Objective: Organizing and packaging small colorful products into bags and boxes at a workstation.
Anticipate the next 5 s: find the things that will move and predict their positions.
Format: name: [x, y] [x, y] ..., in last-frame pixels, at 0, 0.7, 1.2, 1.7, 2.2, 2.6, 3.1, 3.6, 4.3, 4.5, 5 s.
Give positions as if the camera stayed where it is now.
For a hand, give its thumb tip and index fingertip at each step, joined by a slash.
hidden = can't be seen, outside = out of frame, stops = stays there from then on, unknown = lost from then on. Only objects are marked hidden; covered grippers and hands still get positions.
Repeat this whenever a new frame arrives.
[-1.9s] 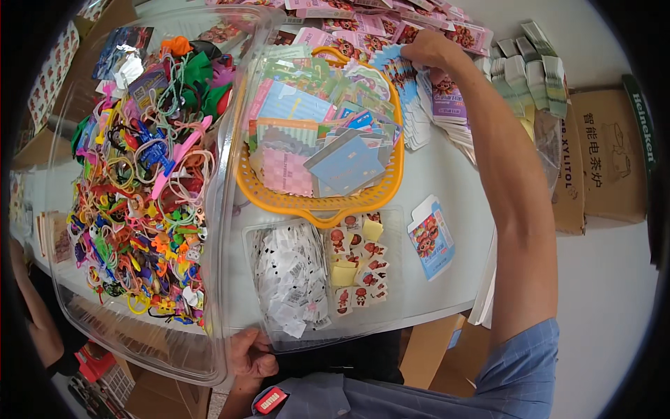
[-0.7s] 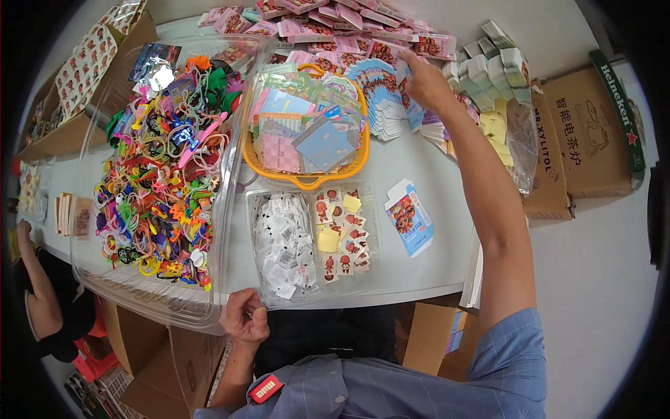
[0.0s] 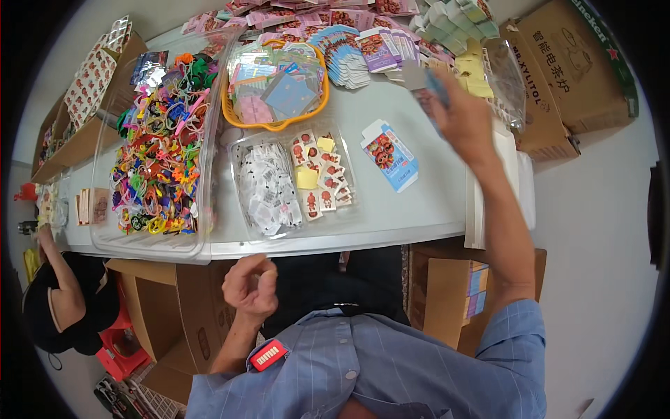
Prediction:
blue printed carton: [429, 92] [415, 160] [344, 236] [342, 294] [359, 281] [362, 279] [360, 298] [364, 304] [361, 308] [359, 307] [360, 299]
bunch of flat blue cartons: [435, 96] [379, 146] stops
left hand: [264, 269]/[260, 255] [366, 238]/[363, 210] [358, 263]/[365, 195] [351, 324]/[365, 278] [357, 281]/[344, 252] [355, 277]/[352, 251] [354, 283]/[357, 274] [361, 283]/[366, 279] [356, 298]/[360, 290] [353, 297]/[356, 289] [353, 291]/[355, 283]
right hand: [425, 104]/[424, 73] [448, 195]/[445, 179] [377, 258]/[357, 254] [356, 308]/[358, 284] [372, 269]/[383, 253] [372, 273]/[377, 253] [371, 285]/[372, 280] [379, 285]/[375, 282] [374, 301]/[371, 294] [371, 300]/[369, 293] [372, 297]/[369, 286]

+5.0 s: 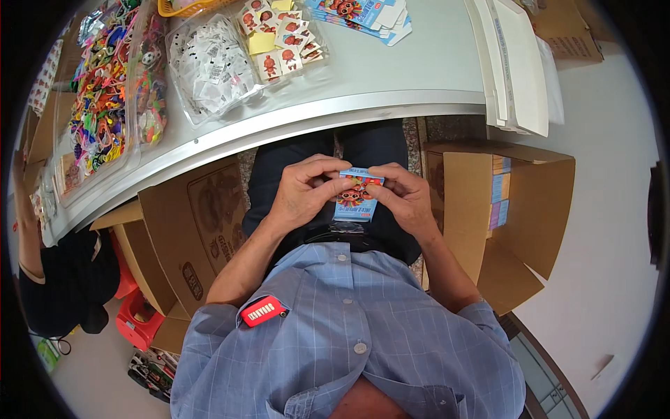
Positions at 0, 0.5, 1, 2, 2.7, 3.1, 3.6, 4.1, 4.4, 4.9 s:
blue printed carton: [357, 194] [360, 164] [279, 175] [228, 131] [273, 122] [290, 126] [276, 140] [266, 144] [263, 141] [241, 134]
blue card in clear sleeve: outside outside outside outside [258, 10] [282, 44] hidden hidden hidden hidden
small white sachet: hidden hidden hidden hidden hidden hidden hidden hidden [223, 65] [214, 87]
left hand: [346, 184]/[349, 172] [333, 177]/[328, 156] [281, 178]/[285, 162] [228, 142]/[214, 123] [272, 131]/[258, 102] [290, 138]/[274, 107] [278, 155]/[265, 126] [271, 163]/[256, 136] [267, 158]/[253, 131] [244, 149]/[230, 126]
right hand: [372, 191]/[367, 175] [382, 173]/[379, 160] [332, 125]/[322, 110] outside outside [313, 29]/outside [261, 25]/[255, 14] [233, 73]/[225, 59] [227, 61]/[231, 55] [233, 73]/[224, 67]

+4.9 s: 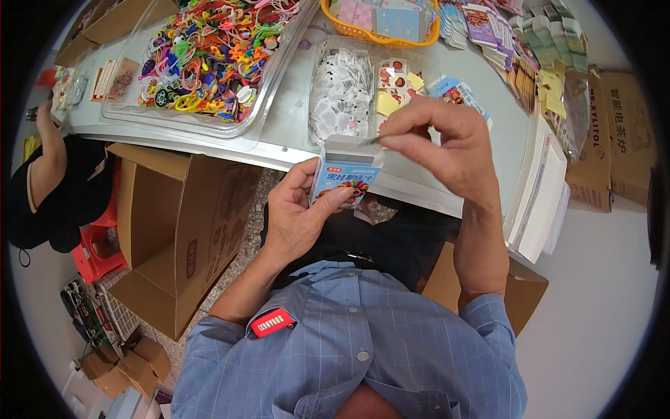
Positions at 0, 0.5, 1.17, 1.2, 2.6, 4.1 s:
blue printed carton: [345, 176] [348, 185] [350, 189] [350, 189] [355, 188] [322, 191]
left hand: [345, 192]/[336, 162] [347, 201]/[338, 172] [348, 205]/[342, 177] [348, 204]/[342, 177] [356, 203]/[350, 176] [325, 211]/[318, 184]
right hand: [391, 141]/[389, 133] [378, 109]/[378, 96] [342, 115]/[346, 103] [344, 113]/[347, 102] [396, 75]/[394, 66] [264, 46]/[264, 46]

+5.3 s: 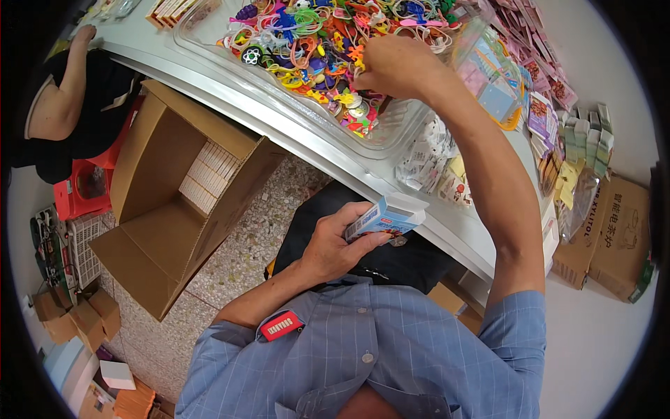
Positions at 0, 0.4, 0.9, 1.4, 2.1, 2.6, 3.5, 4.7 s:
blue printed carton: [384, 218] [388, 220] [419, 228] [439, 259] [440, 262] [433, 260] [430, 275] [420, 283]
small red plastic toy: hidden hidden hidden hidden [454, 247] [452, 263] hidden hidden
small round trinket: hidden [373, 52] [446, 218] hidden hidden hidden hidden hidden
left hand: [385, 239]/[381, 214] [387, 241]/[384, 215] [414, 245]/[416, 214] [435, 271]/[441, 246] [436, 271]/[440, 251] [430, 275]/[436, 253] [422, 282]/[428, 273] [417, 274]/[415, 273]
right hand: [361, 77]/[383, 71] [384, 50]/[387, 54] [462, 226]/[457, 217] [486, 240]/[480, 228] [489, 268]/[492, 254] [464, 266]/[462, 258] [446, 286]/[443, 275] [431, 283]/[425, 283]

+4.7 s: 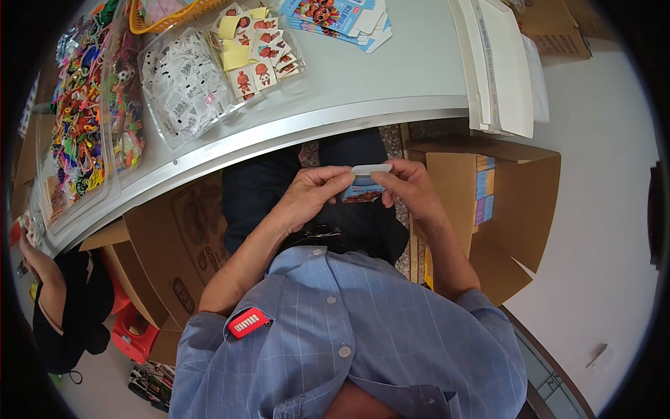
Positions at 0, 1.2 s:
left hand: [349, 179]/[355, 177] [348, 171]/[354, 163]
right hand: [378, 175]/[374, 178] [381, 174]/[374, 164]

